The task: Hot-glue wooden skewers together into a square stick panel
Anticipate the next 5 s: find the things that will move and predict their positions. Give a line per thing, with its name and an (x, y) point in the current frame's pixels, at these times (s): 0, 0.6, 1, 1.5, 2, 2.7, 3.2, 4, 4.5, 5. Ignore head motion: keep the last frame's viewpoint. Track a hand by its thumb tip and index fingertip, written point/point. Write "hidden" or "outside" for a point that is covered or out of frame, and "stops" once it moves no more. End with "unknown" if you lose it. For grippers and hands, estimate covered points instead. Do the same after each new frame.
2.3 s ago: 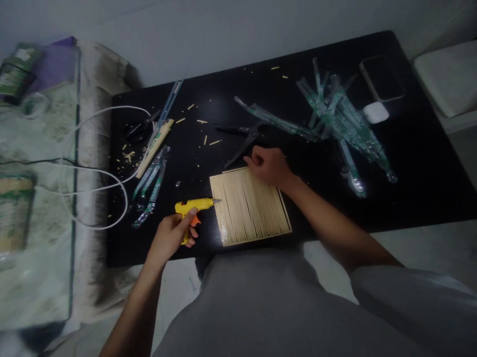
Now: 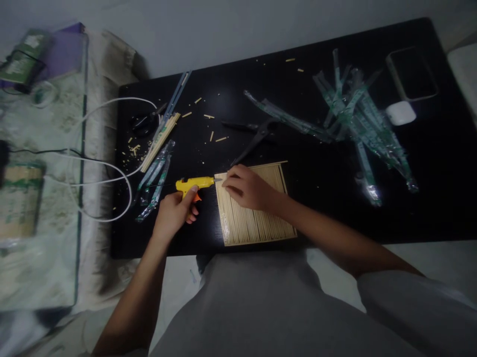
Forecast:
yellow hot glue gun: (192, 185) (192, 190) (192, 190) (184, 193) (187, 190) (186, 187) (194, 192) (194, 198) (184, 178) (187, 188)
left hand: (198, 187)/(194, 208) (198, 191)/(193, 212) (198, 194)/(193, 212) (191, 198)/(194, 212) (195, 193)/(188, 214) (193, 190)/(197, 209) (203, 194)/(193, 218) (201, 199)/(191, 224) (194, 186)/(197, 195) (194, 194)/(189, 207)
right hand: (227, 186)/(225, 191) (224, 182)/(226, 189) (231, 174)/(229, 181) (232, 173)/(228, 173) (232, 172)/(227, 173) (233, 171)/(229, 173) (236, 175)/(229, 176) stops

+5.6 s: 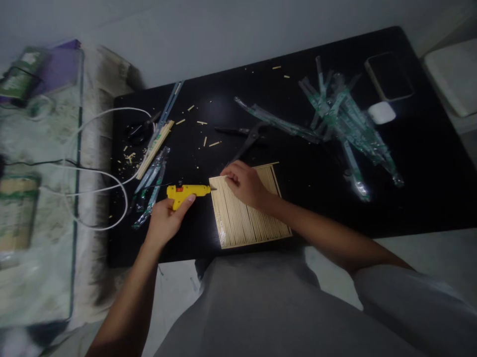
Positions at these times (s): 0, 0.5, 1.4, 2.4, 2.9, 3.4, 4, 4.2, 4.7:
yellow hot glue gun: (186, 193) (185, 187) (190, 210) (194, 232) (197, 250) (195, 235) (191, 207) (190, 197) (178, 175)
left hand: (194, 198)/(176, 218) (191, 186)/(189, 208) (197, 211)/(187, 234) (201, 234)/(190, 264) (204, 253)/(190, 282) (202, 236)/(191, 266) (196, 207)/(188, 235) (195, 198)/(188, 223) (183, 178)/(187, 198)

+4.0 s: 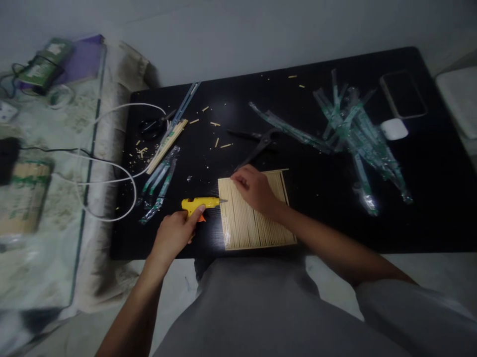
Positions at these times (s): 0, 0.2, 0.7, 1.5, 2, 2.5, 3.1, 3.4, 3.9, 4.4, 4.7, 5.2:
yellow hot glue gun: (198, 205) (198, 196) (188, 172) (190, 160) (165, 159) (164, 159) (154, 157) (149, 160) (145, 164) (139, 166) (142, 164) (137, 158)
left hand: (203, 206)/(194, 232) (203, 197)/(194, 221) (194, 176)/(195, 196) (200, 171)/(197, 182) (180, 171)/(180, 181) (177, 180)/(179, 169) (168, 168)/(169, 177) (164, 167)/(166, 182) (149, 174)/(166, 186) (140, 180)/(160, 188) (146, 176)/(162, 187) (148, 159)/(157, 182)
right hand: (237, 180)/(233, 183) (237, 180)/(233, 182) (234, 176)/(230, 178) (307, 166)/(313, 164) (350, 156)/(333, 159) (377, 151)/(347, 148) (413, 148)/(357, 170) (406, 145)/(358, 175) (404, 150)/(365, 184) (407, 156)/(379, 185) (322, 145)/(323, 175) (129, 301)/(109, 310)

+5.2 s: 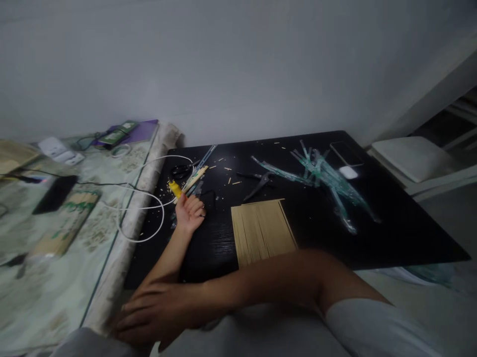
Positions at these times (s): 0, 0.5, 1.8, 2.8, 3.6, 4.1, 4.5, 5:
translucent hot glue stick: (203, 160) (203, 160) (203, 160) (203, 160) (203, 160) (201, 159) (193, 152) (205, 101)
left hand: (183, 189)/(185, 207) (187, 190)/(186, 208) (181, 191)/(182, 207) (185, 193)/(192, 193) (179, 193)/(182, 196) (176, 193)/(183, 190) (172, 190)/(179, 189) (175, 189)/(184, 186)
right hand: (146, 326)/(122, 340) (129, 320)/(112, 326) (165, 289)/(142, 277) (221, 189)/(216, 175) (192, 177)/(192, 179) (189, 178)/(191, 180) (179, 158)/(178, 159) (203, 79)/(199, 76)

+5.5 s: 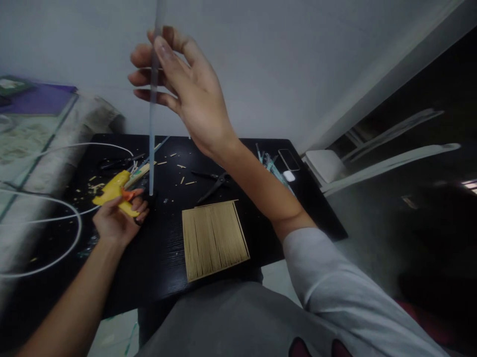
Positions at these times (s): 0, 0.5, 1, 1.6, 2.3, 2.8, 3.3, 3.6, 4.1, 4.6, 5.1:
yellow hot glue gun: (116, 188) (133, 192) (165, 184) (173, 183) (174, 184) (133, 181) (144, 218) (140, 248) (152, 260) (159, 276) (159, 277)
translucent hot glue stick: (154, 91) (188, 179) (214, 218) (220, 233) (211, 238) (54, 274) (61, 212) (80, 234) (105, 236) (114, 237) (112, 240)
left hand: (117, 193)/(133, 186) (147, 195)/(152, 195) (177, 199)/(167, 195) (177, 197)/(175, 190) (173, 201)/(172, 186) (145, 188)/(141, 191) (148, 224)/(138, 244) (146, 258)/(140, 271) (160, 268)/(150, 281) (163, 285)/(159, 291) (162, 286)/(160, 291)
right hand: (147, 26)/(149, 33) (153, 162)/(160, 162) (181, 200)/(184, 203) (184, 198)/(186, 203) (183, 199)/(186, 207) (226, 276)/(223, 291) (227, 193)/(227, 195) (218, 200)/(217, 201) (224, 195)/(223, 197) (226, 191)/(227, 193) (226, 190)/(227, 192)

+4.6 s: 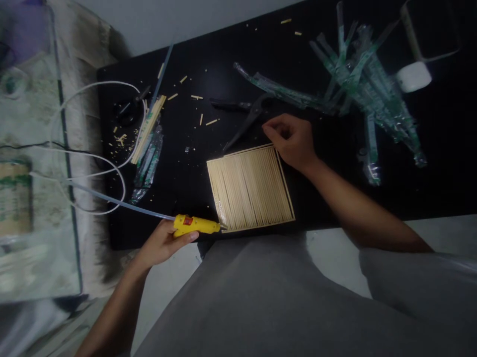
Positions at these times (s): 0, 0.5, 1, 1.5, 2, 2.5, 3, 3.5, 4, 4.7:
yellow hot glue gun: (194, 226) (194, 226) (192, 220) (187, 206) (186, 204) (184, 199) (183, 192) (182, 190) (183, 177) (186, 183)
translucent hot glue stick: (119, 203) (121, 205) (118, 208) (107, 207) (107, 205) (107, 204) (108, 200) (108, 196) (114, 188) (125, 202)
left hand: (197, 235)/(196, 237) (198, 234)/(198, 236) (195, 227)/(191, 233) (192, 214)/(181, 227) (193, 213)/(192, 215) (192, 208)/(180, 219) (192, 201)/(178, 216) (193, 198)/(191, 207) (190, 181)/(189, 194) (195, 186)/(188, 208)
right hand: (263, 128)/(265, 131) (262, 127)/(264, 130) (262, 127)/(264, 131) (262, 127)/(264, 131) (263, 127)/(265, 132) (261, 127)/(264, 131) (262, 127)/(264, 132) (262, 127)/(264, 131) (262, 127)/(264, 131) (253, 151)/(251, 152)

